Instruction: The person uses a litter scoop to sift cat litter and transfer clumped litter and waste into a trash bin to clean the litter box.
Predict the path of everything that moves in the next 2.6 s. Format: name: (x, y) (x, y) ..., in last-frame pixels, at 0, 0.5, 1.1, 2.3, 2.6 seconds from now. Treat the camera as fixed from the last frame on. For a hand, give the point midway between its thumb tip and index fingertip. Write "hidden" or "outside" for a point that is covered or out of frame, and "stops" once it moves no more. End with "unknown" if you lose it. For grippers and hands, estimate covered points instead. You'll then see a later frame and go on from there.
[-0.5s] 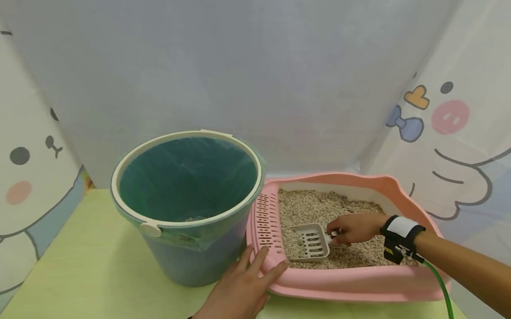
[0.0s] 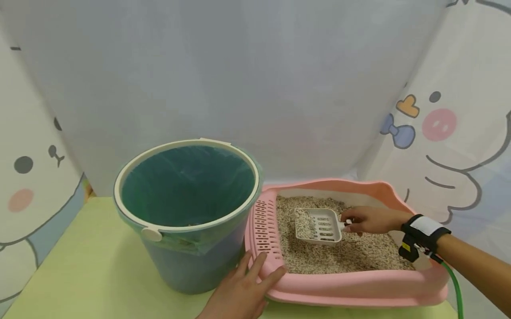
white slotted litter scoop: (322, 225) (329, 213) (327, 208) stops
right hand: (345, 229) (349, 219) (351, 215) stops

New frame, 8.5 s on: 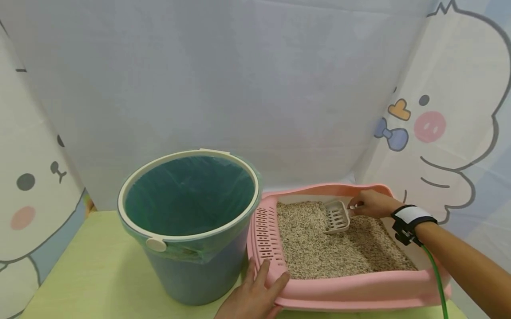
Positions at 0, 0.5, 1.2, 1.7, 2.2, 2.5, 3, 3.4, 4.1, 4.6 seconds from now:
white slotted litter scoop: (338, 216) (325, 216) (332, 212) (333, 205) (330, 203) (332, 201) (334, 198) (334, 200) (332, 191) hidden
right hand: (350, 211) (345, 213) (354, 212) (353, 208) (354, 206) (357, 204) (360, 199) (358, 200) (355, 189) unknown

